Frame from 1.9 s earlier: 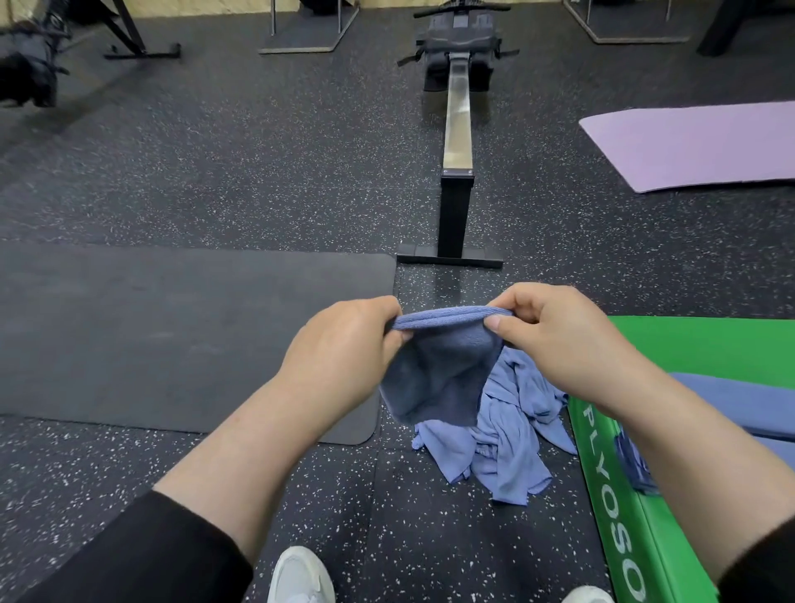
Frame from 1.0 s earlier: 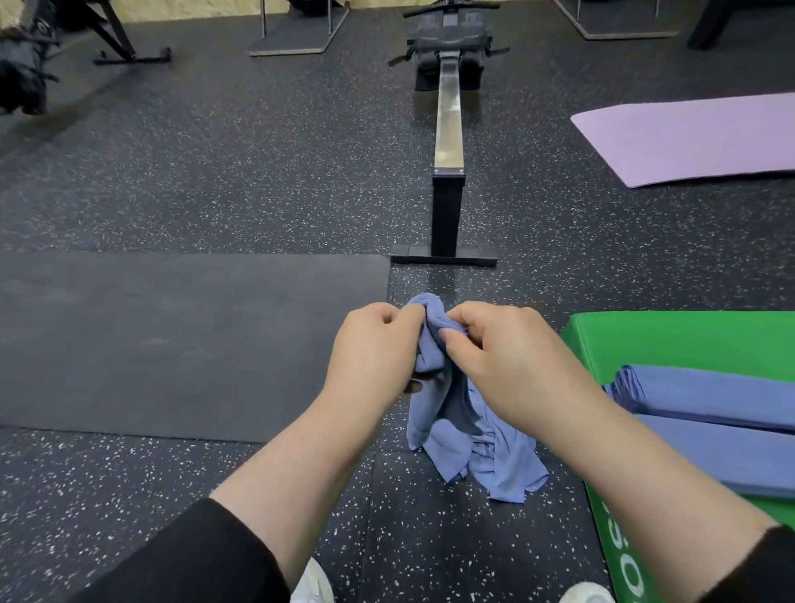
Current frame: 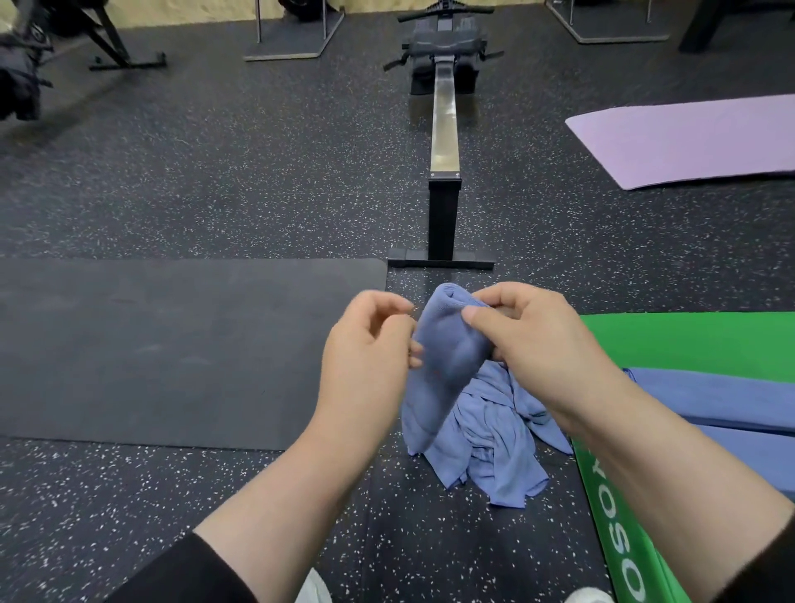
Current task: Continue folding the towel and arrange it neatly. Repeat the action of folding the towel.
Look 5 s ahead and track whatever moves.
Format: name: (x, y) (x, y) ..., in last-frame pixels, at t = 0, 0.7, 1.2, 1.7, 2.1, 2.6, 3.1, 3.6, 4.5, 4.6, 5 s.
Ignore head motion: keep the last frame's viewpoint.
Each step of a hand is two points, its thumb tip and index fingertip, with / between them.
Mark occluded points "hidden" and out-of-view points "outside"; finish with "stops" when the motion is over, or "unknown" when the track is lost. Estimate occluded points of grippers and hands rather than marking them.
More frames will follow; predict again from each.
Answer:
blue towel: (442, 361) (448, 397) (467, 349) (471, 339) (470, 316) (472, 331) (611, 321) (694, 390) (675, 401) stops
left hand: (406, 320)/(420, 305) (456, 380)/(453, 376) (461, 430)/(458, 403) (389, 448)/(367, 433) (342, 387)/(355, 367) (357, 391)/(365, 371) (545, 347)/(545, 344) (667, 390)/(667, 390) (678, 398)/(668, 387) (674, 385)/(669, 373) (667, 375)/(663, 359)
right hand: (465, 311)/(456, 316) (449, 338)/(468, 324) (503, 256)/(504, 262) (583, 291)/(582, 287) (629, 300)/(625, 293) (611, 330)/(604, 320) outside outside (767, 384)/(785, 363) (757, 387)/(765, 360) (758, 375)/(760, 365)

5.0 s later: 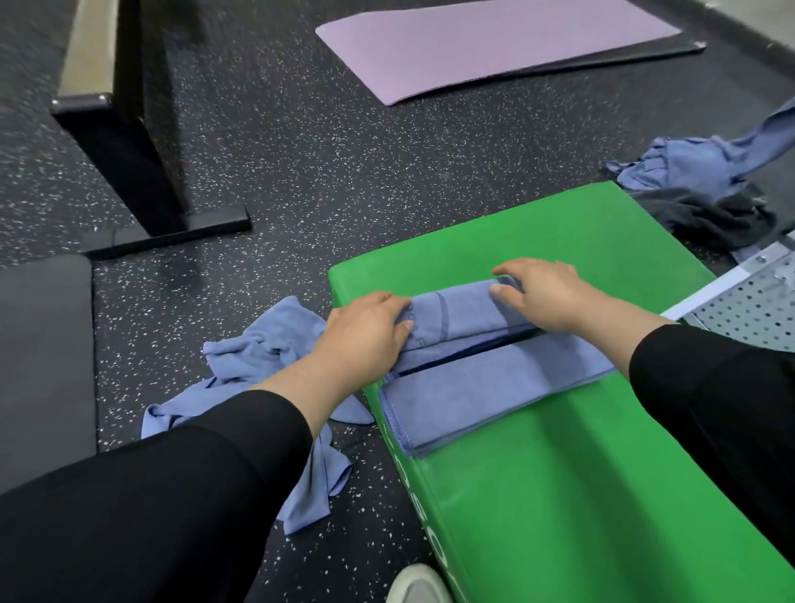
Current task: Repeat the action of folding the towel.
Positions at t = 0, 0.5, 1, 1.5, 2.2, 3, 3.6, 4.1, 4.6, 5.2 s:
blue towel: (456, 316) (501, 294) stops
blue towel: hidden hidden (254, 362) (248, 360) hidden outside outside outside outside outside
left hand: (408, 318)/(407, 297) (169, 354)/(168, 353) (109, 473)/(103, 473) (121, 464)/(124, 461) outside outside outside outside outside unknown
right hand: (493, 285)/(497, 271) (253, 340)/(258, 322) (260, 418)/(252, 403) (280, 363)/(279, 377) unknown

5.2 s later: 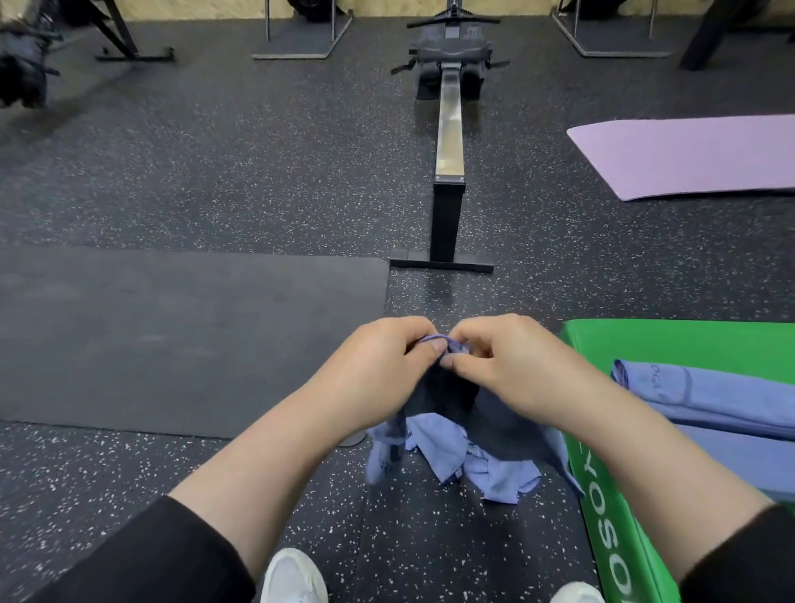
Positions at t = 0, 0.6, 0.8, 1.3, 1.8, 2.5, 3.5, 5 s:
blue towel: (462, 400) (467, 387) (454, 396) (437, 394) (439, 393) (458, 360) (451, 415) (462, 390)
left hand: (439, 338)/(432, 363) (410, 306)/(414, 322) (454, 346)/(460, 324) (422, 322)/(424, 316) (445, 340)/(456, 305) (456, 342)/(475, 297) (396, 378)/(387, 376) (309, 332)/(311, 352)
right hand: (442, 357)/(454, 364) (487, 354)/(468, 328) (472, 348)/(453, 323) (469, 315)/(490, 345) (456, 349)/(425, 349) (460, 326)/(444, 331) (518, 338)/(503, 345) (601, 319)/(583, 324)

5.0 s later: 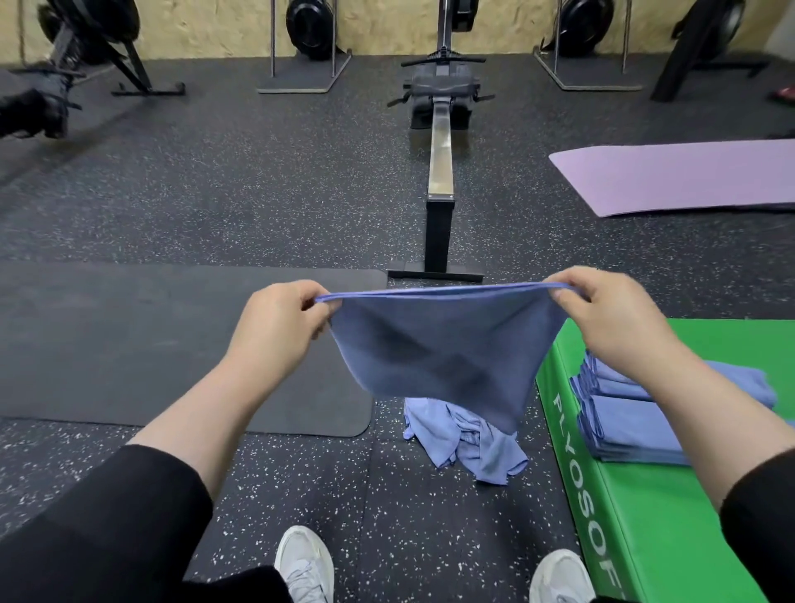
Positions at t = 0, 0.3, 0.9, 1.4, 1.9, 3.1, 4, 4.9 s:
blue towel: (447, 348) (448, 356) (412, 373) (450, 368) (450, 350) (445, 341) (447, 319) (434, 330)
left hand: (328, 305)/(330, 320) (337, 299)/(327, 321) (437, 304)/(425, 316) (426, 362)/(409, 368) (351, 323)/(337, 339) (439, 285)/(432, 305) (426, 302)/(437, 259) (420, 296)/(404, 307)
right hand: (552, 293)/(539, 297) (555, 296)/(547, 306) (468, 343)/(463, 296) (452, 296)/(470, 306) (525, 277)/(524, 283) (457, 290)/(446, 311) (470, 295)/(446, 291) (448, 301)/(454, 306)

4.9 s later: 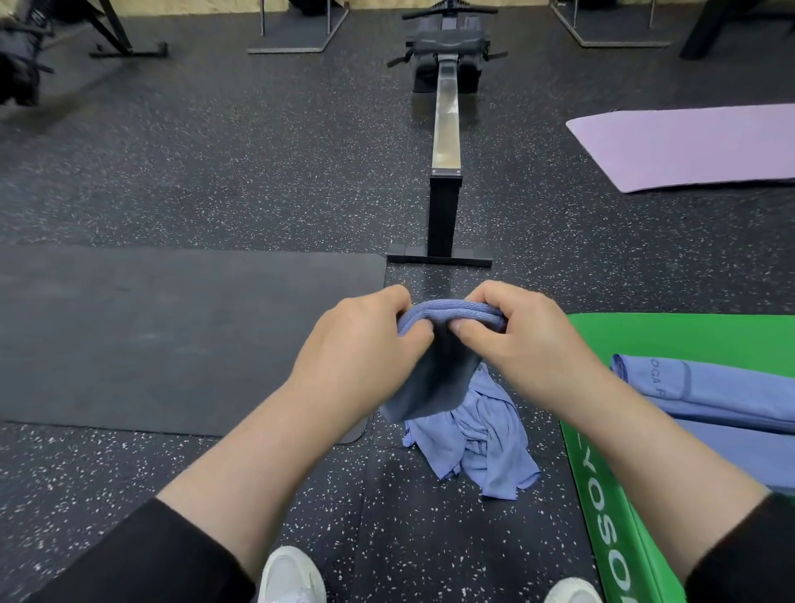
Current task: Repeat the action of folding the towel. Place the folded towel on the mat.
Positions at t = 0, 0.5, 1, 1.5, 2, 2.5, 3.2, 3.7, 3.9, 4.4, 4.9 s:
blue towel: (437, 361) (427, 368) (449, 341) (444, 374) (445, 356) (470, 327) (600, 332) (668, 433) (672, 440) (657, 386) (662, 391)
left hand: (420, 316)/(397, 331) (423, 309)/(413, 277) (406, 308)/(434, 255) (467, 365)/(456, 346) (457, 412)/(445, 392) (374, 453)/(354, 458) (523, 376)/(523, 376) (662, 446)/(657, 447) (667, 438)/(662, 445) (645, 362)/(613, 341) (674, 366)/(665, 356)
right hand: (455, 322)/(464, 328) (443, 328)/(446, 348) (468, 321)/(449, 306) (457, 312)/(457, 308) (546, 268)/(537, 265) (602, 251)/(587, 246) outside outside outside outside (786, 389)/outside

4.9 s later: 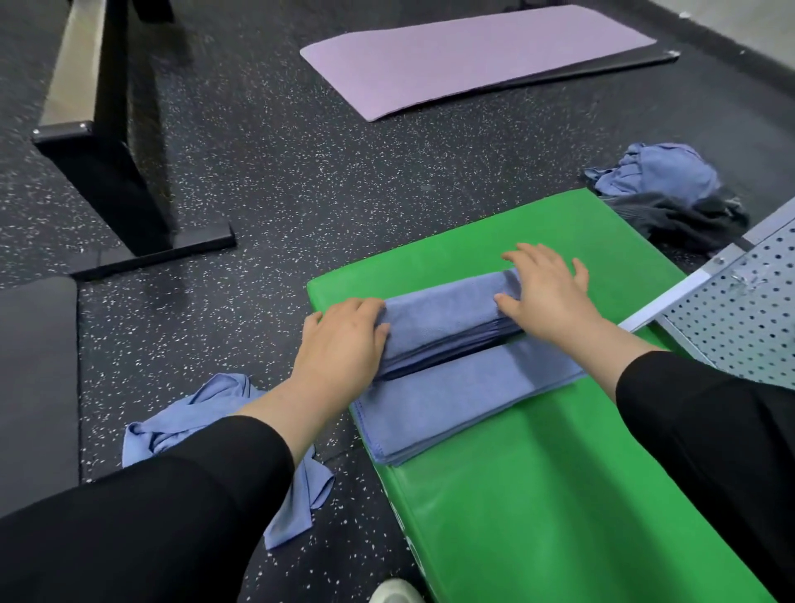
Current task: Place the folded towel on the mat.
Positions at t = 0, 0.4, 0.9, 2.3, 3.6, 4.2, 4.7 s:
blue towel: (445, 315) (444, 332) (453, 333) (489, 290) stops
blue towel: hidden hidden hidden (205, 466) outside outside outside
left hand: (385, 318)/(381, 307) (390, 335)/(379, 338) (394, 327)/(377, 308) (79, 493)/(79, 498) outside outside outside
right hand: (497, 295)/(505, 256) (494, 308)/(472, 289) (472, 280)/(461, 278) (223, 434)/(215, 439) outside outside outside

